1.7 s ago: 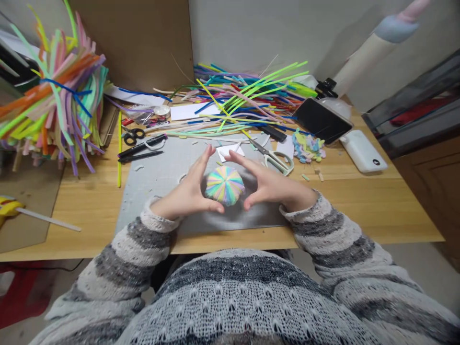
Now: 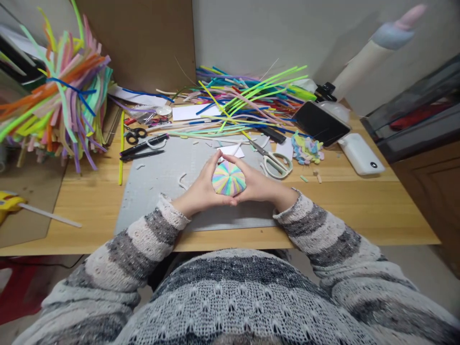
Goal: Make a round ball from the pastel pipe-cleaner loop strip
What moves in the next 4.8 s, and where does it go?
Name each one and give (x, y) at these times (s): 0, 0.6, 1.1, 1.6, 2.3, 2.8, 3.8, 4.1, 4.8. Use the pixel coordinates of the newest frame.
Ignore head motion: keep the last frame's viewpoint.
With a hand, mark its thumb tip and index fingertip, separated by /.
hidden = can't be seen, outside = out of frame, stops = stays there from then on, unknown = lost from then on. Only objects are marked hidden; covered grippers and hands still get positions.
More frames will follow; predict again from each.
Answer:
pastel striped pipe-cleaner ball: (229, 179) (228, 181) (229, 181) (227, 182) (226, 182) (227, 180) (220, 190) stops
left hand: (236, 205)/(221, 149) (238, 206)/(233, 154) (239, 202)/(235, 158) (234, 205)/(222, 166) (228, 204)/(230, 159) (228, 208)/(232, 161) (218, 193)/(217, 193) (218, 192)/(216, 194) (230, 196)/(226, 198)
right hand: (227, 207)/(220, 155) (225, 206)/(219, 163) (223, 201)/(217, 167) (233, 202)/(227, 154) (222, 207)/(218, 165) (225, 201)/(218, 158) (216, 191)/(207, 190) stops

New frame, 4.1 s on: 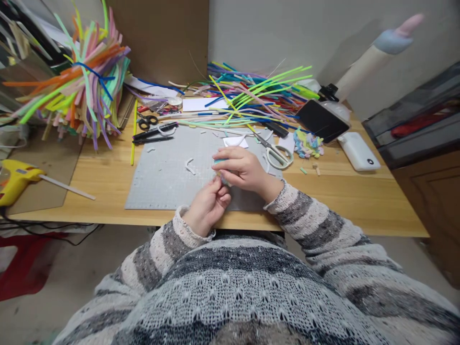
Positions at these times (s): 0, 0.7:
left hand: (223, 175)/(221, 176) (234, 178)/(230, 180)

